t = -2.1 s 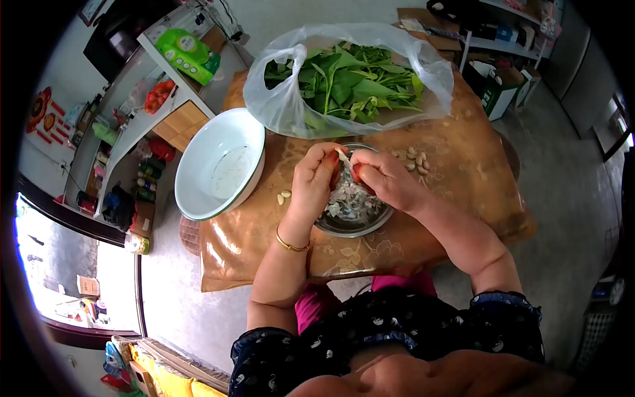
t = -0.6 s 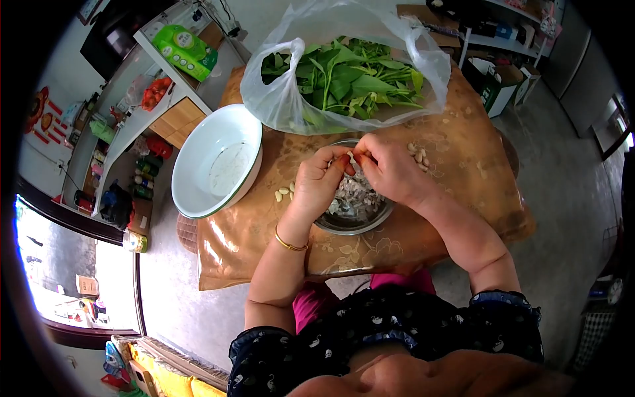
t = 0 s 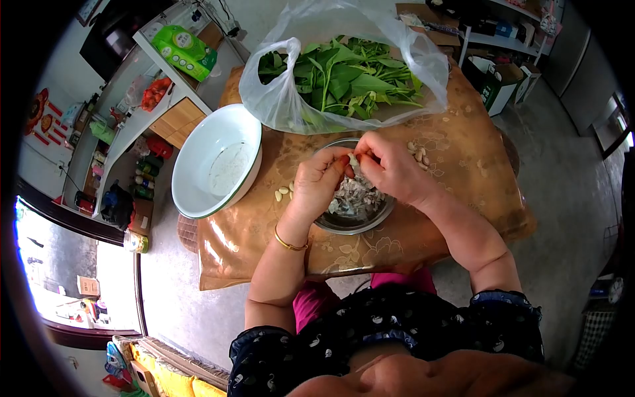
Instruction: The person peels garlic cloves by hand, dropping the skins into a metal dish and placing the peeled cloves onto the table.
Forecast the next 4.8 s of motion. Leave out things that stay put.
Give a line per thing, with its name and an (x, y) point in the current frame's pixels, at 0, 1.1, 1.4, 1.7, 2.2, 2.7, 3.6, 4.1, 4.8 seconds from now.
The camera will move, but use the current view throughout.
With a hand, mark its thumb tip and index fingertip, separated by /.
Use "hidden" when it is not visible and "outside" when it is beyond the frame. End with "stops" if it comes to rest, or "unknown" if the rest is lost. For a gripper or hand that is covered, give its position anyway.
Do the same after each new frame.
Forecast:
left hand: (345, 160)/(353, 155) (350, 161)/(352, 152) (347, 162)/(347, 159) (343, 161)/(345, 157) (335, 155)/(334, 147) (345, 161)/(341, 152) (332, 154)/(343, 148) (335, 153)/(341, 148) (340, 156)/(345, 151)
right hand: (363, 159)/(361, 157) (361, 158)/(363, 152) (358, 162)/(361, 157) (358, 158)/(355, 155) (360, 153)/(354, 159) (358, 160)/(358, 160) (360, 163)/(353, 170) (359, 161)/(355, 163) (358, 163)/(356, 161)

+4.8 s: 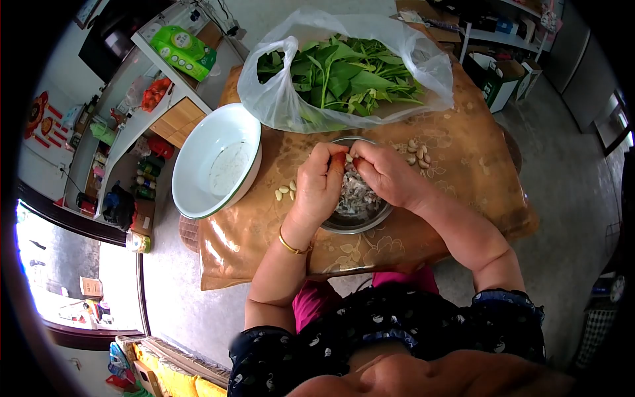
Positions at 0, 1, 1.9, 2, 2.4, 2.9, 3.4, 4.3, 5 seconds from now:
garlic clove: (348, 158) (333, 146) (353, 156) (351, 154) (348, 153) (354, 154) (353, 156) (336, 152) (335, 148)
left hand: (340, 155)/(345, 149) (321, 146)/(329, 142) (344, 156)/(348, 152) (343, 155)/(347, 150) (340, 153)/(344, 148) (347, 159)/(347, 151) (347, 160)/(349, 152) (328, 152)/(336, 148) (328, 146)/(334, 144)

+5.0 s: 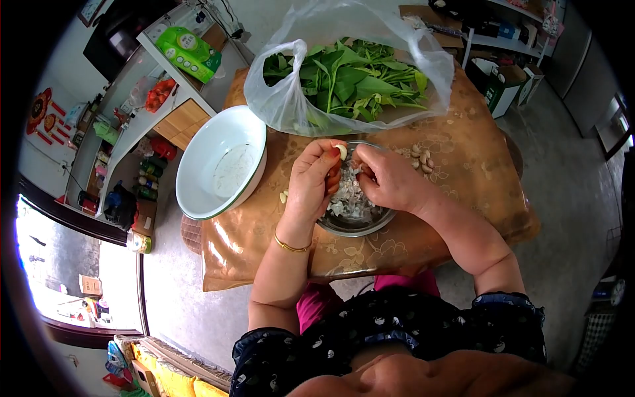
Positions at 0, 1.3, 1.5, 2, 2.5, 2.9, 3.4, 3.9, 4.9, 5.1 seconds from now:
garlic clove: (341, 151) (339, 152) (340, 152) (354, 155) (352, 157) (347, 151) (348, 154) (348, 158) (348, 163) (349, 165)
left hand: (334, 149)/(340, 147) (331, 150)/(339, 146) (332, 150)/(339, 148) (349, 161)/(351, 155) (345, 156)/(351, 165) (339, 153)/(345, 156) (345, 156)/(350, 164) (346, 162)/(354, 168) (343, 167)/(351, 164) (342, 169)/(352, 167)
right hand: (360, 175)/(365, 170) (359, 178)/(359, 170) (360, 172)/(359, 165) (362, 160)/(359, 144) (363, 162)/(357, 151) (363, 158)/(359, 141) (362, 163)/(362, 157) (362, 170)/(358, 160) (366, 162)/(362, 157) (368, 162)/(362, 156)

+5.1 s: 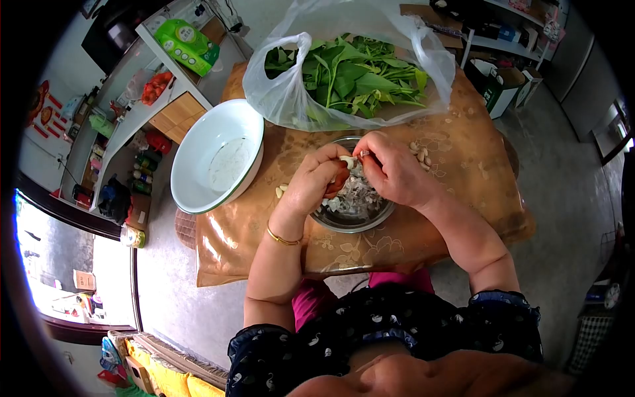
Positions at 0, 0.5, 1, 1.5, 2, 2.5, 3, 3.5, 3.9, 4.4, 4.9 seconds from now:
garlic clove: (347, 161) (346, 160) (335, 148) (342, 150) (350, 153) (351, 152) (347, 154) (344, 154) (323, 148) (282, 192) (286, 198)
handful of unpeeled garlic cloves: hidden hidden hidden hidden hidden hidden hidden (326, 174) (307, 170) (308, 165) (308, 161)
left hand: (341, 164)/(351, 162) (342, 166)/(351, 160) (334, 151)/(341, 145) (340, 159)/(345, 146) (344, 162)/(353, 144) (343, 158)/(347, 148) (344, 157)/(347, 154) (337, 157)/(342, 152) (316, 150)/(320, 146) (279, 189)/(276, 186) (272, 167)/(282, 172)
right hand: (367, 158)/(362, 151) (371, 149)/(368, 148) (368, 160)/(367, 158) (362, 155)/(362, 148) (359, 159)/(357, 143) (360, 160)/(354, 149) (361, 162)/(356, 156) (361, 161)/(356, 156) (361, 160)/(357, 156) (356, 173)/(354, 170) (357, 176)/(358, 171)

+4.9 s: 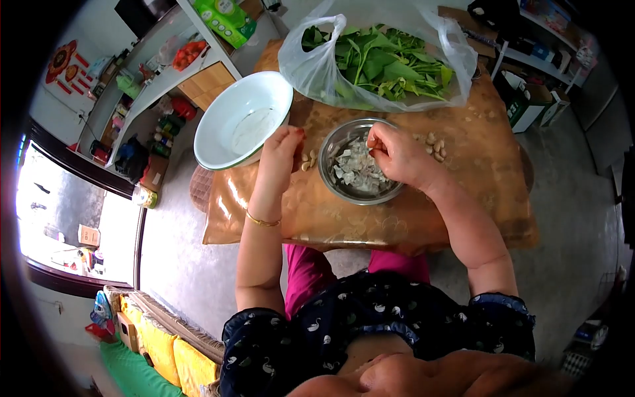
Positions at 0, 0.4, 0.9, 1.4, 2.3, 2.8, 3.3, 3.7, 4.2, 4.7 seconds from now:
garlic clove: hidden (338, 126) (360, 147) (368, 133) (372, 127) (368, 133) (368, 136) (369, 139) (373, 142) (368, 133)
handful of unpeeled garlic cloves: (331, 131) (331, 129) (353, 151) (354, 148) hidden hidden hidden hidden hidden hidden
left hand: (295, 132)/(304, 138) (320, 106)/(341, 102) (341, 118)/(371, 119) (348, 123)/(367, 120) (362, 126)/(369, 124) (360, 126)/(368, 127) (361, 128)/(366, 131) (363, 131)/(368, 133) (365, 134)/(370, 137) (361, 127)/(364, 130)
right hand: (374, 152)/(375, 147) (373, 151)/(374, 145) (370, 150)/(365, 139) (376, 133)/(370, 129) (381, 129)/(376, 127) (378, 136)/(375, 135) (376, 138)/(374, 137) (376, 143)/(376, 138) (376, 145)/(376, 139) (377, 136)/(375, 133)

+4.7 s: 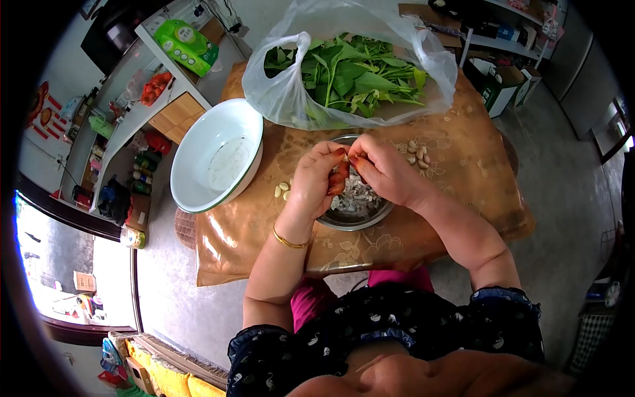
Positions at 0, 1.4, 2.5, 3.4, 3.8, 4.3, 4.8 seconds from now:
garlic clove: (347, 156) (336, 143) (349, 153) (353, 154) (352, 154) (343, 150) (341, 150)
left hand: (339, 151)/(343, 153) (329, 145)/(335, 139) (343, 154)/(348, 148) (346, 157)/(349, 148) (349, 160)/(352, 152) (343, 155)/(347, 146) (337, 153)/(338, 145)
right hand: (357, 158)/(355, 156) (363, 159)/(360, 163) (360, 160)/(354, 162) (361, 154)/(363, 155) (363, 151)/(364, 154) (370, 144)/(368, 151) (361, 160)/(358, 154)

